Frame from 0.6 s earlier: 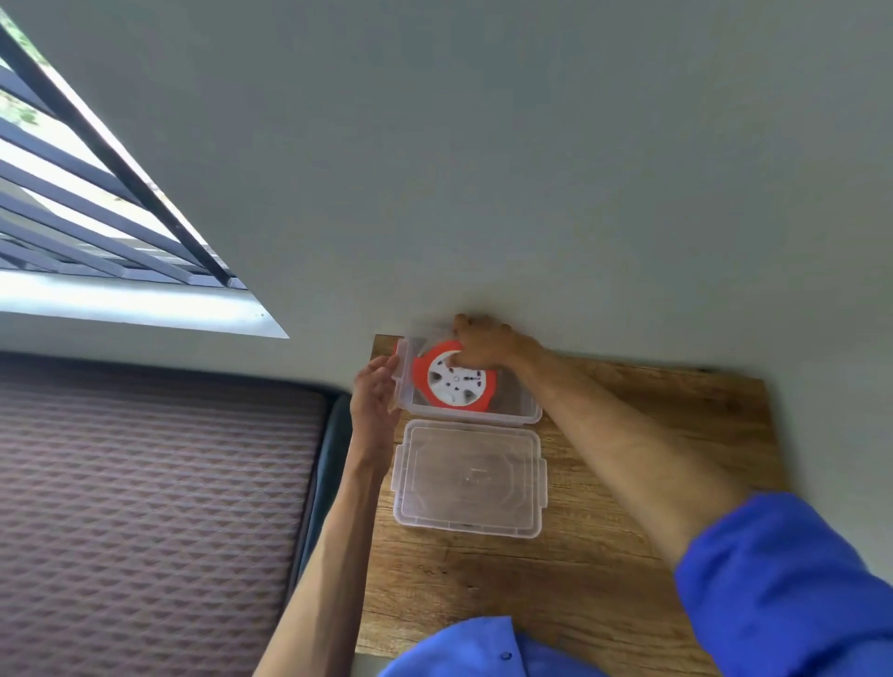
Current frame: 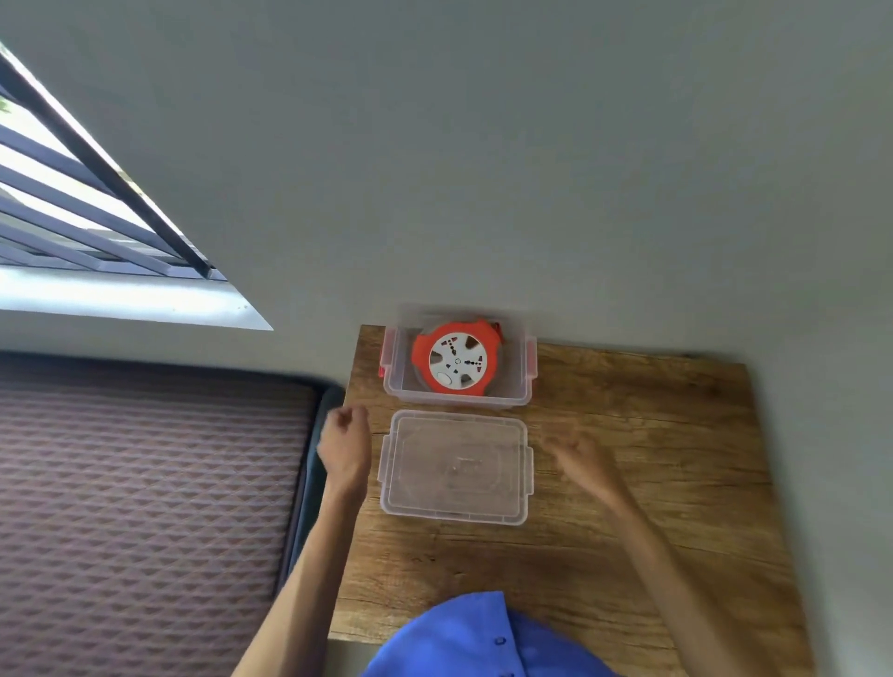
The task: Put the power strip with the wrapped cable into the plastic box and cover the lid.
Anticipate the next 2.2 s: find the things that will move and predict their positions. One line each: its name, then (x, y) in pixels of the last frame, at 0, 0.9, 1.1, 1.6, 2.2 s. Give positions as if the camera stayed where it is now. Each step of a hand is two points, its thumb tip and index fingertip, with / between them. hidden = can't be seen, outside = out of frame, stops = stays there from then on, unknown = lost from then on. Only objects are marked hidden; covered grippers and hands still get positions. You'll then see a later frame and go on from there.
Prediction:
clear plastic lid: (456, 468) (462, 350) stops
left hand: (361, 411)/(367, 415) (389, 331)/(389, 344) (395, 335)/(402, 345) (390, 336)/(385, 341) (388, 341)/(391, 355)
right hand: (544, 436)/(555, 459) (530, 326)/(537, 333) (521, 333)/(520, 344) (521, 339)/(536, 350) (533, 337)/(537, 350)

